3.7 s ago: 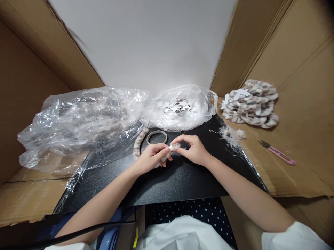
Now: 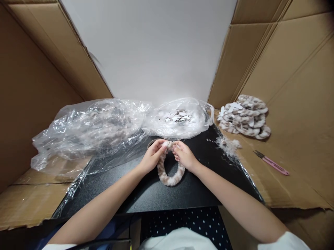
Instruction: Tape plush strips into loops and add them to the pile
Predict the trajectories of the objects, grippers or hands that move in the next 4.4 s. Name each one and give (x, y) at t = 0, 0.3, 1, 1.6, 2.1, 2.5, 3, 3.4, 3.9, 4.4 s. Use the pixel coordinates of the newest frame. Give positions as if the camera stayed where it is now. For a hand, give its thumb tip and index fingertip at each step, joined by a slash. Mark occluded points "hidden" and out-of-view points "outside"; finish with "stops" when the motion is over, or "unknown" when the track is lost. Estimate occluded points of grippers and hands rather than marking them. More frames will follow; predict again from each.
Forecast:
left hand: (167, 146)/(168, 144) (168, 147)/(170, 144) (169, 147)/(170, 146) (170, 150)/(170, 149) (168, 149)/(168, 143) (169, 149)/(169, 146) (164, 145)/(168, 142) (158, 142)/(163, 146) (163, 153)/(169, 149) (165, 158)/(168, 162)
right hand: (170, 145)/(172, 147) (170, 146)/(171, 147) (172, 147)/(172, 148) (168, 149)/(172, 149) (170, 149)/(171, 147) (170, 148)/(175, 145) (169, 148)/(170, 148) (169, 150)/(171, 151) (172, 148)/(173, 151) (169, 154)/(170, 153)

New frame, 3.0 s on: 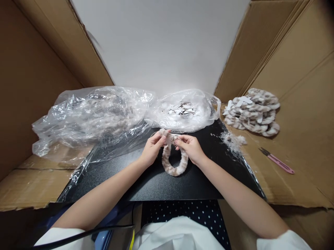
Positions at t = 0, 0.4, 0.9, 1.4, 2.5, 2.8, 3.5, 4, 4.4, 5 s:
beige and white plush strip: (174, 171) (178, 169) (178, 169) (179, 174) (181, 170) (181, 169) (181, 177) (180, 176) (183, 180) (186, 176)
left hand: (168, 137)/(171, 134) (162, 134)/(166, 138) (166, 145)/(172, 141) (168, 150)/(171, 155) (171, 148)/(169, 150) (172, 147)/(170, 150) (171, 142)/(171, 155) (169, 156)/(174, 153) (176, 153)/(181, 159) (177, 155)/(179, 157)
right hand: (173, 141)/(173, 141) (172, 142)/(174, 144) (175, 140)/(177, 143) (172, 146)/(173, 145) (176, 141)/(175, 141) (176, 142)/(175, 143) (174, 139)/(175, 147) (175, 140)/(178, 148) (175, 141)/(179, 150) (177, 138)/(177, 142)

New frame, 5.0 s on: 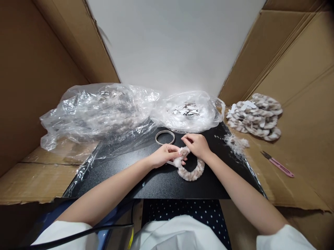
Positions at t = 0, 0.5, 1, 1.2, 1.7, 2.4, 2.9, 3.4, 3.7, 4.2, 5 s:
beige and white plush strip: (192, 175) (191, 182) (181, 137) (182, 138) (186, 143) (184, 144) (181, 141) (181, 137) (180, 136) (181, 141) (179, 140)
thin roll of white tape: (165, 138) (165, 134) (184, 147) (184, 147) (182, 147) (183, 150) (181, 146) (179, 145) (178, 145) (176, 149) (174, 147)
left hand: (184, 155)/(185, 157) (184, 161)/(179, 165) (179, 151)/(180, 154) (182, 156)/(176, 157) (185, 162)/(179, 161) (182, 161)/(187, 158) (178, 152)/(170, 159) (176, 148)/(165, 155) (177, 150)/(165, 155) (176, 150)/(169, 157) (177, 150)/(170, 157)
right hand: (183, 138)/(182, 142) (171, 137)/(170, 140) (192, 139)/(188, 142) (188, 144)/(189, 141) (187, 152)/(191, 151) (189, 148)/(194, 141) (190, 148)/(196, 138) (184, 146)/(187, 148) (183, 149)/(187, 154) (187, 150)/(195, 155) (187, 153)/(191, 158)

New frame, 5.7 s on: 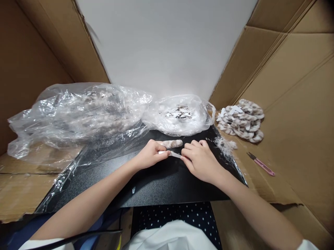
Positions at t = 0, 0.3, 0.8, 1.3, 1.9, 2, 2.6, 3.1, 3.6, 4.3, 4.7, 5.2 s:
beige and white plush strip: (173, 144) (174, 144) (173, 142) (169, 138) (170, 138) (170, 142) (174, 143) (174, 142) (175, 142) (177, 141) (181, 146) (178, 150)
thin roll of white tape: (163, 151) (167, 151) (166, 151) (163, 139) (176, 159) stops
short piece of white tape: (176, 155) (176, 157) (174, 157) (184, 164) (192, 129) (185, 124) (191, 126) (172, 144) (172, 144) (173, 146) hidden hidden
left hand: (171, 152)/(156, 157) (169, 155)/(162, 161) (168, 153)/(159, 157) (166, 148)/(156, 154) (167, 146)/(169, 140) (173, 146)/(171, 142) (177, 147)/(174, 151) (175, 146)/(171, 146) (176, 144)/(172, 143) (175, 144)/(172, 144) (176, 149)/(177, 149) (179, 152)/(178, 153)
right hand: (183, 156)/(185, 161) (181, 158)/(184, 163) (185, 163)/(182, 168) (192, 169)/(193, 174) (176, 151)/(188, 125) (171, 147)/(185, 121) (179, 141)/(187, 124) (174, 147)/(179, 153) (174, 145)/(179, 152) (172, 148)/(177, 150) (179, 153)/(177, 145) (175, 147)/(177, 153)

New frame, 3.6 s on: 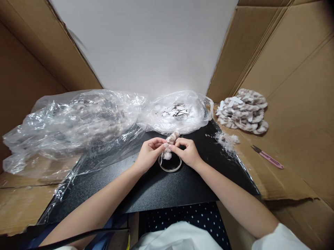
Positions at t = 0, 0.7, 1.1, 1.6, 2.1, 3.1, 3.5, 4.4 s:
beige and white plush strip: (171, 142) (173, 142) (177, 146) (174, 150) (177, 146) (168, 145) (170, 145) (172, 145)
left hand: (171, 145)/(167, 144) (170, 145)/(168, 145) (171, 150)/(173, 149) (174, 153)/(175, 154) (171, 151)/(173, 153) (169, 150)/(168, 151) (170, 149)/(171, 150) (174, 152)/(172, 153)
right hand: (170, 146)/(176, 153) (169, 148)/(174, 150) (175, 153)/(172, 145) (171, 147)/(173, 154) (176, 149)/(173, 139) (171, 143)/(171, 146) (172, 141)/(172, 145) (173, 143)/(172, 144)

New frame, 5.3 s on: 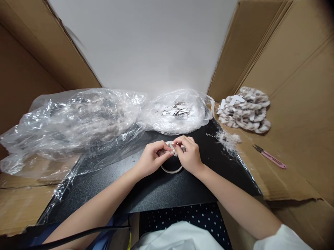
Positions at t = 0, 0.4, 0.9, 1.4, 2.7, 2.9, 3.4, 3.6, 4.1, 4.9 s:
beige and white plush strip: (172, 147) (172, 147) (169, 146) (165, 156) (172, 147) (173, 147) (162, 158) (163, 157) (168, 153) (169, 154)
left hand: (174, 153)/(171, 154) (174, 152)/(170, 154) (169, 148)/(167, 144) (169, 154)/(171, 151) (171, 149)/(173, 148) (172, 150)/(172, 150) (170, 151)/(169, 154) (170, 152)/(169, 153) (170, 148)/(169, 150) (172, 150)/(169, 153)
right hand: (175, 143)/(173, 147) (175, 143)/(173, 148) (172, 148)/(170, 153) (171, 153)/(170, 155) (171, 153)/(172, 146) (175, 150)/(173, 147) (175, 149)/(171, 152) (175, 148)/(171, 151) (172, 152)/(172, 146) (178, 148)/(174, 149)

